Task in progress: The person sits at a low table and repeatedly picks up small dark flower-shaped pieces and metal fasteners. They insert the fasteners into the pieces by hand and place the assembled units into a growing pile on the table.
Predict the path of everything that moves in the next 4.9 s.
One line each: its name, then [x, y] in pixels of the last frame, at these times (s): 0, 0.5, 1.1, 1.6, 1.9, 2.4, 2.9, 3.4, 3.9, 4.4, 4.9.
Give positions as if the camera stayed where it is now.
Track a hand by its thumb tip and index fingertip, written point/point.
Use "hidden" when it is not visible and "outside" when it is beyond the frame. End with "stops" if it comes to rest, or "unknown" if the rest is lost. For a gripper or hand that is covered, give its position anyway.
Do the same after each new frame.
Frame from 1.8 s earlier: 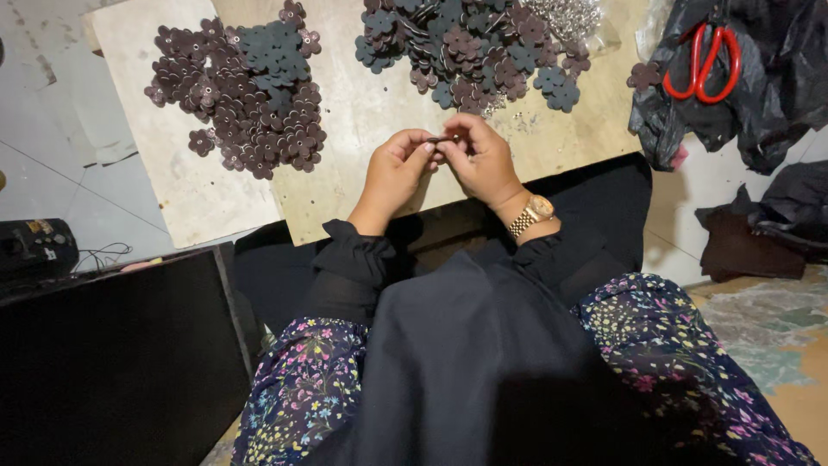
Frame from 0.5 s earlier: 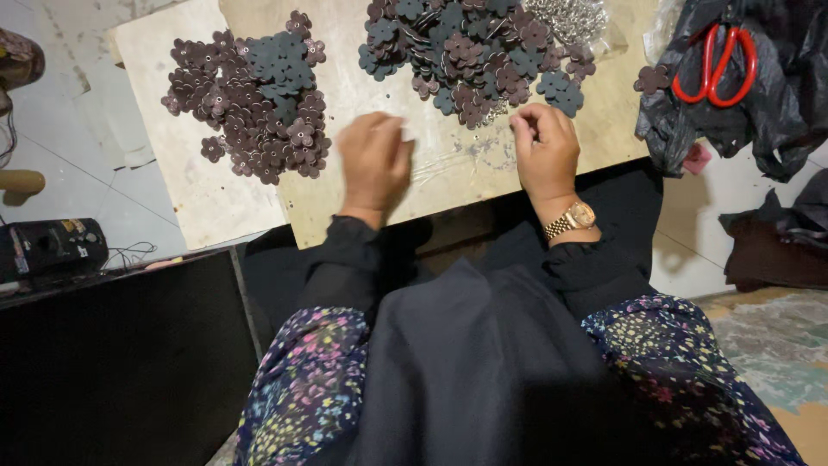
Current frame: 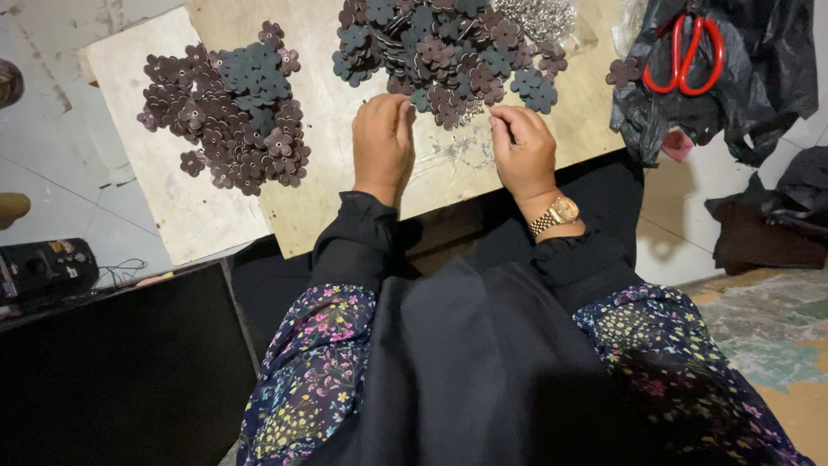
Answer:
teal leather flower piece: [419, 100] [418, 96] [407, 139] [415, 136] [421, 139] [426, 145] [342, 143] [319, 159] [297, 175] stops
brown leather flower piece: [400, 84] [400, 84] [400, 84] [400, 84] [400, 84] [400, 84] [400, 84] [400, 84] [400, 84] [388, 96] [384, 125]
left hand: [412, 109]/[411, 101] [411, 111]/[408, 105] [405, 149]/[403, 133] [411, 146]/[417, 139] [413, 150]/[419, 141] [418, 154]/[422, 143] [340, 153]/[339, 139] [270, 130]/[225, 105] [398, 108]/[386, 95] [385, 105]/[377, 98] [385, 138]/[381, 126]
right hand: [494, 120]/[495, 112] [497, 119]/[496, 111] [426, 145]/[421, 139] [426, 145]/[422, 140] [426, 147]/[429, 132] [443, 142]/[441, 136] [497, 116]/[502, 115] [506, 109]/[514, 108] [501, 115]/[504, 109] [493, 119]/[497, 116] [484, 121]/[482, 114]

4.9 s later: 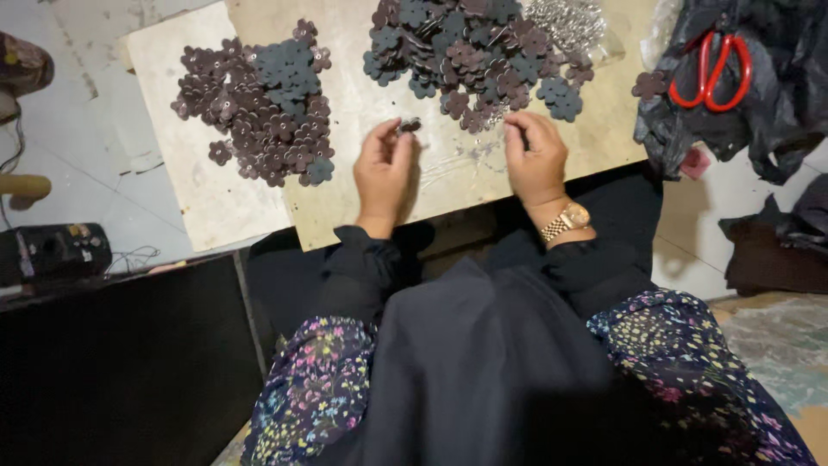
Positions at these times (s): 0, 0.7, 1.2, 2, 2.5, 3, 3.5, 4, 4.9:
brown leather flower piece: [409, 126] [435, 135] [440, 139] [446, 145] [416, 140] [267, 115] hidden hidden hidden
dark leather flower piece: hidden hidden hidden hidden hidden hidden [424, 84] [420, 95] [441, 129]
left hand: [407, 139]/[403, 127] [433, 142]/[438, 138] [436, 147]/[441, 141] [443, 156]/[446, 146] [408, 148]/[409, 139] [285, 114]/[272, 100] [428, 103]/[421, 82] [410, 104]/[411, 101] [436, 138]/[441, 133]
right hand: [506, 126]/[505, 120] [451, 143]/[449, 138] [451, 148]/[449, 142] [454, 148]/[456, 139] [511, 123]/[511, 114] [510, 113]/[514, 112] [519, 109]/[520, 105] [520, 109]/[522, 105] [450, 139]/[448, 135]

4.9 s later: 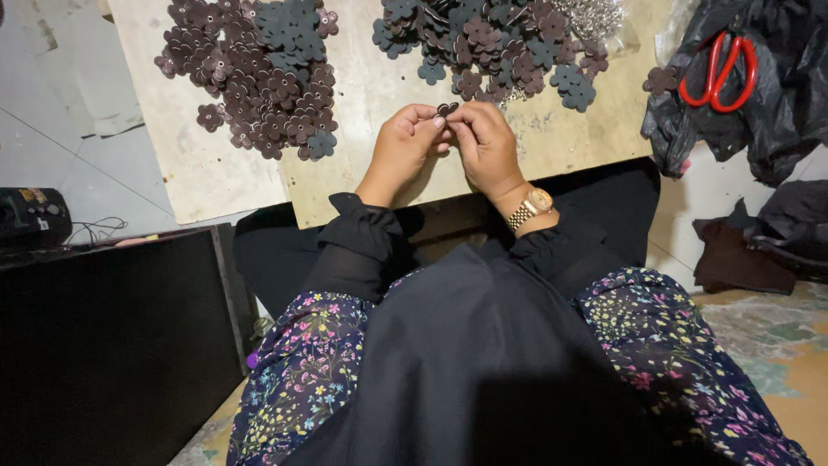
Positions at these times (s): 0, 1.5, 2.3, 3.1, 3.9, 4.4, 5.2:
dark leather flower piece: [446, 111] [437, 126] [439, 127] [302, 96] hidden hidden hidden
teal leather flower piece: [431, 70] [431, 70] [431, 70] [431, 70] [432, 69] [429, 78] [425, 108]
left hand: [439, 120]/[444, 116] [431, 135]/[434, 126] [434, 132]/[438, 122] [318, 99]/[295, 76] [435, 86]/[426, 74] [432, 92]/[423, 87] [411, 113]/[416, 110]
right hand: [456, 122]/[455, 118] [458, 130]/[454, 120] [498, 115]/[504, 113] [500, 125]/[508, 114] [505, 121]/[511, 118] [507, 117]/[509, 109] [434, 127]/[431, 117]

